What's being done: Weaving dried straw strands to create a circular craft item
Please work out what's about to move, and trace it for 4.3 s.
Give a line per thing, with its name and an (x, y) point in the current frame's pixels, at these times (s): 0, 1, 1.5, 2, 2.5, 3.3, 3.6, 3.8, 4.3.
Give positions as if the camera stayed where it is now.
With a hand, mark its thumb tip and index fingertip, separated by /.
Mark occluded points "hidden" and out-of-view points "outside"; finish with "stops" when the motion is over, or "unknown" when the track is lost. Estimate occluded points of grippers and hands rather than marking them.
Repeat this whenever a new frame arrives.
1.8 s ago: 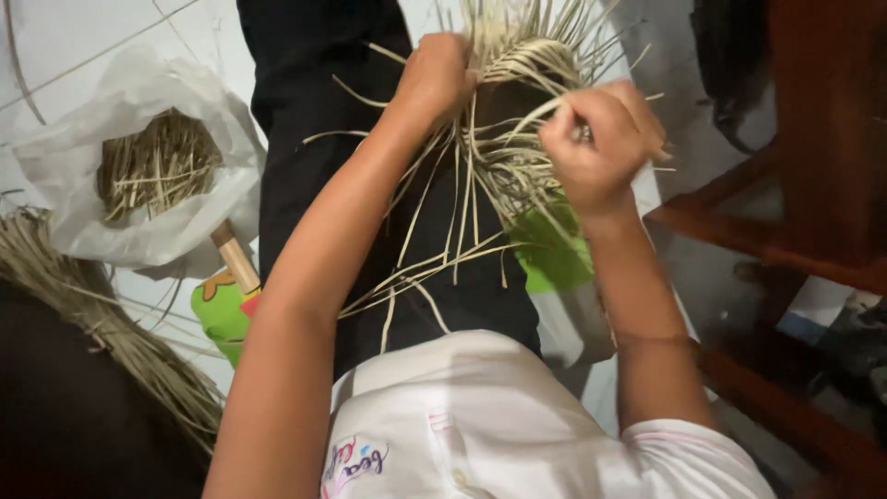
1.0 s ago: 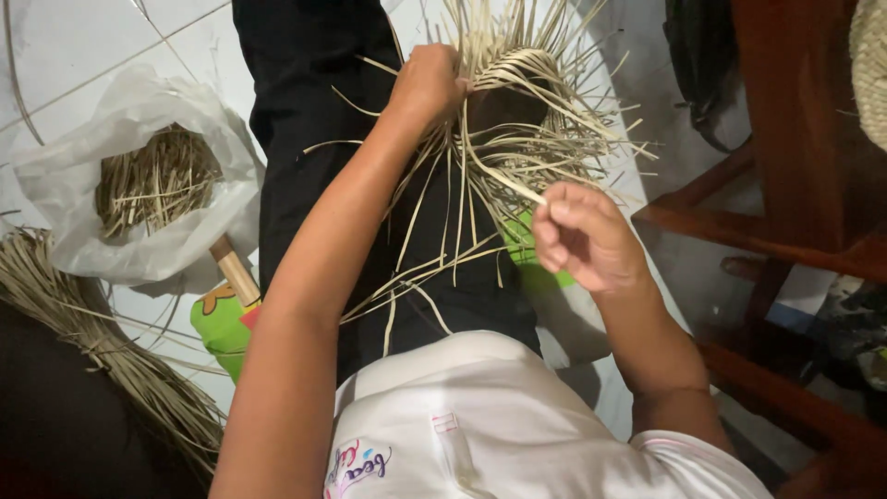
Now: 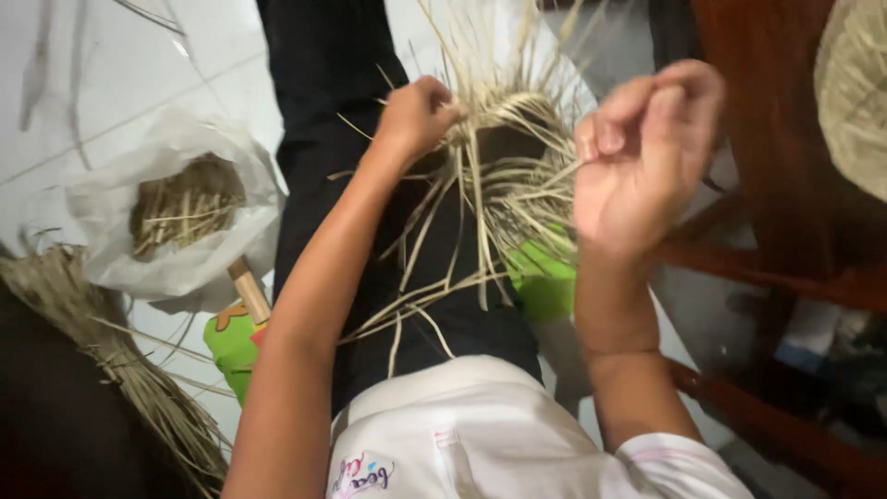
partly woven circular straw piece: (510, 150) (499, 149) (499, 149) (499, 149) (519, 128) (514, 134) (523, 127) (514, 127) (527, 132)
left hand: (461, 110)/(444, 107) (143, 232)/(155, 219) (156, 196)/(155, 186) (220, 116)/(226, 107) (490, 109)/(476, 117) (478, 111)/(469, 93) (468, 100)/(462, 90) (451, 103)/(444, 102) (454, 117)/(442, 126)
right hand: (661, 90)/(660, 85) (357, 123)/(350, 121) (421, 123)/(415, 125) (629, 75)/(623, 83) (523, 99)/(523, 91) (484, 103)/(497, 106) (451, 124)/(445, 123) (471, 102)/(464, 100) (463, 125)/(460, 141)

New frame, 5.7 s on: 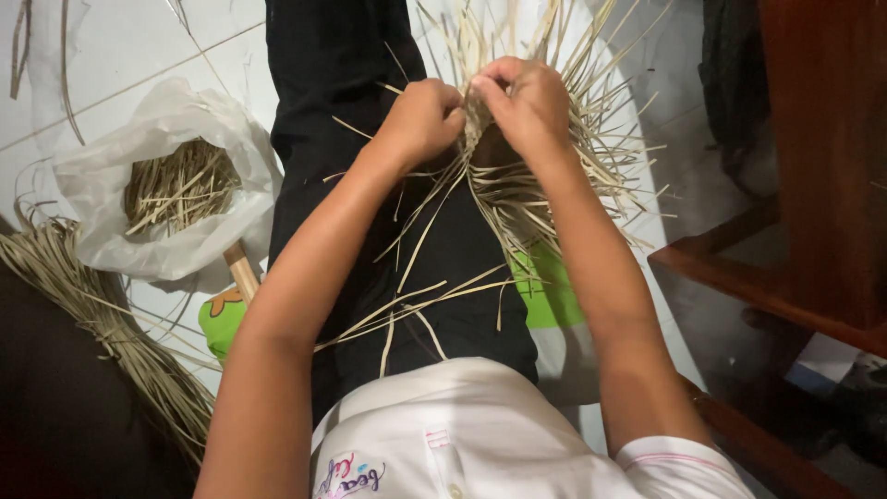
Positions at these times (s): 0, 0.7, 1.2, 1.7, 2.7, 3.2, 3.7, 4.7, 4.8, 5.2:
left hand: (460, 112)/(445, 126) (462, 110)/(468, 115) (470, 110)/(476, 110) (469, 110)/(473, 112) (475, 108)/(471, 117) (476, 110)/(476, 111) (483, 111)/(476, 121) (481, 114)/(485, 108) (485, 112)/(489, 105) (487, 104)/(472, 116)
right hand: (473, 82)/(474, 93) (464, 136)/(485, 131) (484, 100)/(496, 98) (479, 113)/(492, 111) (490, 104)/(507, 120) (483, 103)/(501, 104) (485, 136)/(491, 132) (496, 86)/(502, 88) (494, 95)/(501, 90) (503, 87)/(520, 88)

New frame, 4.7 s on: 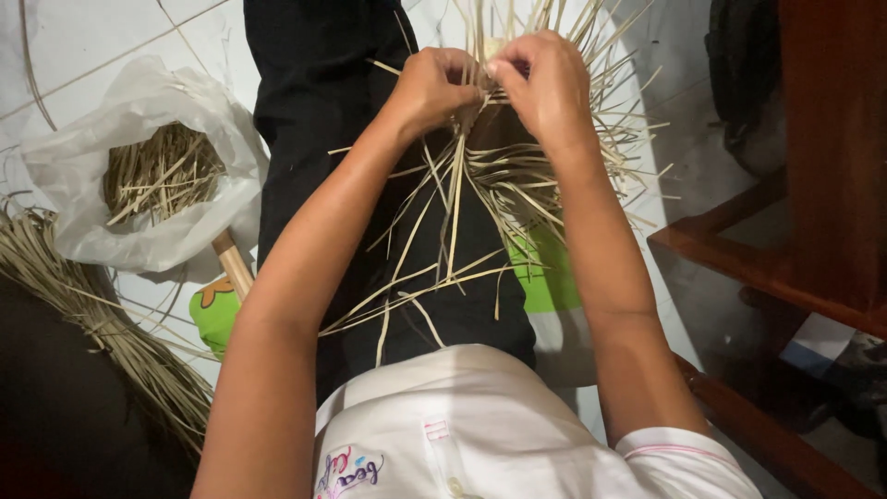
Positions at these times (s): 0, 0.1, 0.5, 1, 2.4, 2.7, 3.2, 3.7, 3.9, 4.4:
partly woven circular straw piece: (510, 122) (510, 122) (512, 121) (523, 118) (529, 125) (528, 129) (527, 121) (525, 118) (521, 115) (517, 113)
left hand: (477, 92)/(481, 86) (481, 90)/(485, 82) (483, 81)/(468, 95) (487, 87)/(463, 95) (494, 84)/(481, 71) (489, 78)/(481, 57) (456, 91)/(450, 89) (445, 83)/(453, 88) stops
right hand: (494, 62)/(499, 63) (491, 71)/(498, 66) (501, 62)/(519, 64) (501, 127)/(505, 114) (499, 83)/(506, 82) (494, 94)/(502, 96) (417, 144)/(411, 142) (462, 142)/(485, 90) (481, 64)/(483, 55) (468, 92)/(490, 56)

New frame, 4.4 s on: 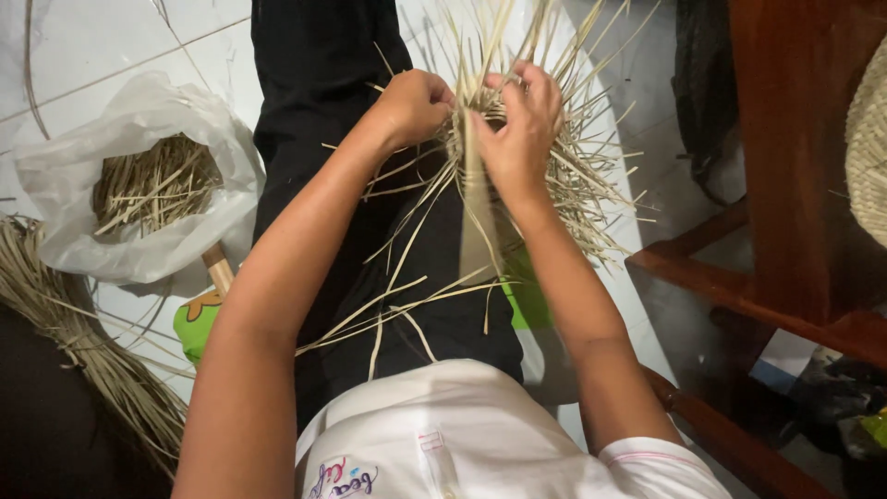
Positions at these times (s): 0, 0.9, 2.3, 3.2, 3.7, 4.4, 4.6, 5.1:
left hand: (442, 109)/(449, 115) (453, 104)/(456, 102) (460, 110)/(460, 117) (472, 107)/(453, 123) (473, 114)/(470, 119) (475, 103)/(458, 113) (484, 107)/(475, 116) (490, 112)/(485, 105)
right hand: (466, 115)/(488, 84) (463, 105)/(470, 101) (471, 118)/(484, 105) (477, 127)/(489, 118) (480, 89)/(496, 87) (484, 117)/(494, 116) (491, 89)/(499, 90) (492, 98)/(503, 99)

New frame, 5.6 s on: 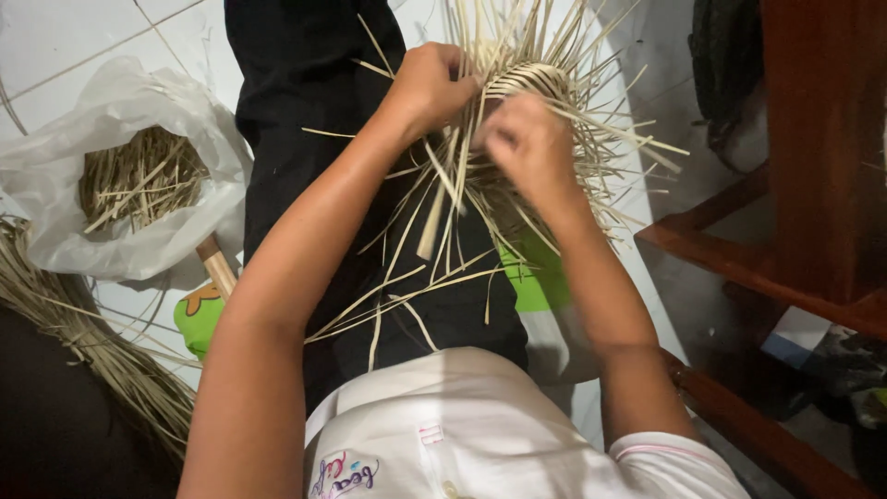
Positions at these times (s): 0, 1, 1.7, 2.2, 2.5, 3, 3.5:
partly woven circular straw piece: (516, 116) (516, 127) (500, 131) (513, 127) (511, 125) (501, 126) (501, 136)
left hand: (480, 80)/(472, 84) (476, 92)/(458, 117) (462, 99)/(460, 104) (467, 97)/(446, 111) (463, 93)/(446, 107) (464, 101)/(449, 105) (471, 97)/(460, 80)
right hand: (492, 117)/(498, 122) (544, 130)/(549, 108) (479, 85)/(485, 76) (493, 135)/(495, 120) (494, 120)/(495, 118) outside (470, 94)/(477, 92)

